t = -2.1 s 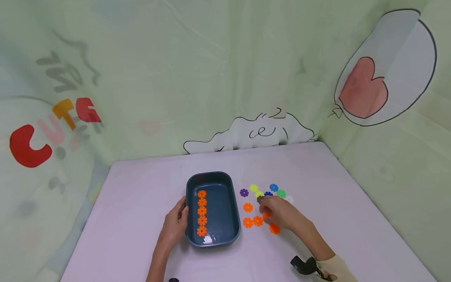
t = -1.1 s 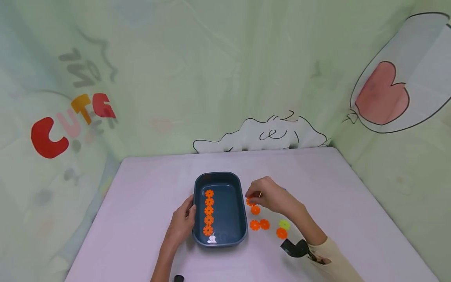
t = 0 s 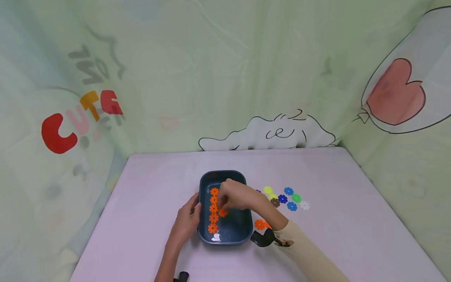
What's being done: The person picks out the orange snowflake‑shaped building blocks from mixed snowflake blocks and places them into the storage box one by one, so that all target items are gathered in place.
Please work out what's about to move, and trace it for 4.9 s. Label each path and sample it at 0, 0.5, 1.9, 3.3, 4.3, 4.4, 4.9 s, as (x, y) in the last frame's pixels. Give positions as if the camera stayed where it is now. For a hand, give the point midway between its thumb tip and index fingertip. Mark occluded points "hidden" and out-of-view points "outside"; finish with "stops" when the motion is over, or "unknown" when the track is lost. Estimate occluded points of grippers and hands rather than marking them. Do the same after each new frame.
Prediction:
orange snowflake block: (223, 212) (225, 221) (229, 227) stops
right hand: (230, 210) (231, 218) (235, 223) (236, 193) (284, 196) (287, 200) (292, 226)

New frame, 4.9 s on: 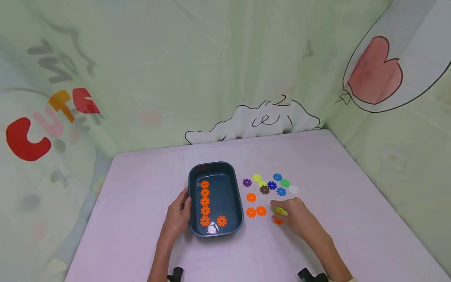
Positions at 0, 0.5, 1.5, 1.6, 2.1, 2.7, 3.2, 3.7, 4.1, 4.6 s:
orange snowflake block: (278, 219) (277, 218) hidden hidden hidden (278, 213) (278, 204) (270, 192) (261, 185) (244, 179)
right hand: (281, 212) (282, 218) (284, 222) (284, 221) (284, 217) (285, 215) (287, 208) (280, 195) (273, 188) (256, 182)

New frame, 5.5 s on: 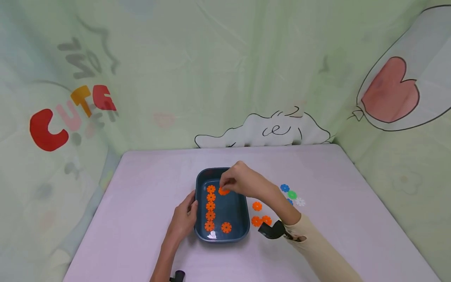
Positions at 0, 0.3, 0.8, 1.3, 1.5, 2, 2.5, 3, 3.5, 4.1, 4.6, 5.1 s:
orange snowflake block: (224, 191) (220, 193) (218, 201) (220, 209) (222, 210) (225, 213) (225, 215) stops
right hand: (232, 190) (227, 193) (225, 199) (226, 205) (227, 207) (230, 209) (231, 211) (232, 210) (230, 210) (227, 191) (252, 174) (275, 190)

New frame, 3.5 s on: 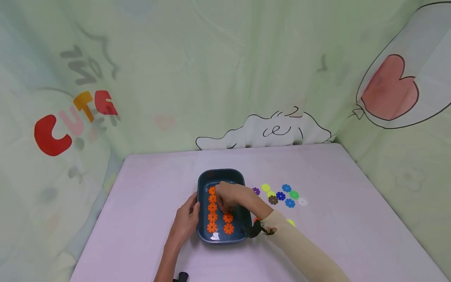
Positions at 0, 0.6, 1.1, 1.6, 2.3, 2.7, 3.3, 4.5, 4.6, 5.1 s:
right hand: (232, 211) (228, 192) (252, 174) (276, 189) (282, 217) (281, 221) (278, 223) (276, 224) (276, 224) (278, 215)

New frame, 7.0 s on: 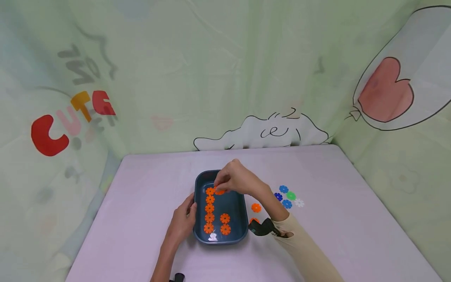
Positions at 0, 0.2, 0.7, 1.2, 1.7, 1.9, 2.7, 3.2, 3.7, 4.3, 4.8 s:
orange snowflake block: (220, 191) (217, 193) (217, 198) (223, 204) (225, 206) stops
right hand: (226, 189) (223, 191) (224, 196) (229, 201) (232, 203) (232, 204) (231, 202) (231, 185) (248, 173) (265, 187) (265, 203)

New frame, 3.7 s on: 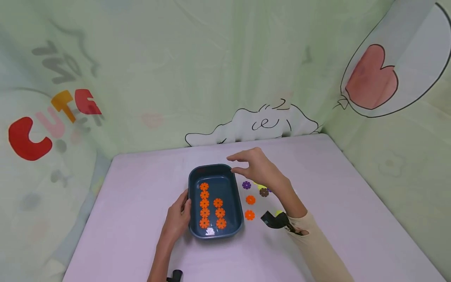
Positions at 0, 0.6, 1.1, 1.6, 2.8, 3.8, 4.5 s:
orange snowflake block: (250, 200) (250, 200) (250, 200) (250, 200) (248, 197) (249, 179) (235, 170)
right hand: (240, 167) (258, 179) (259, 195) (259, 202) (258, 200) (260, 182) (246, 172)

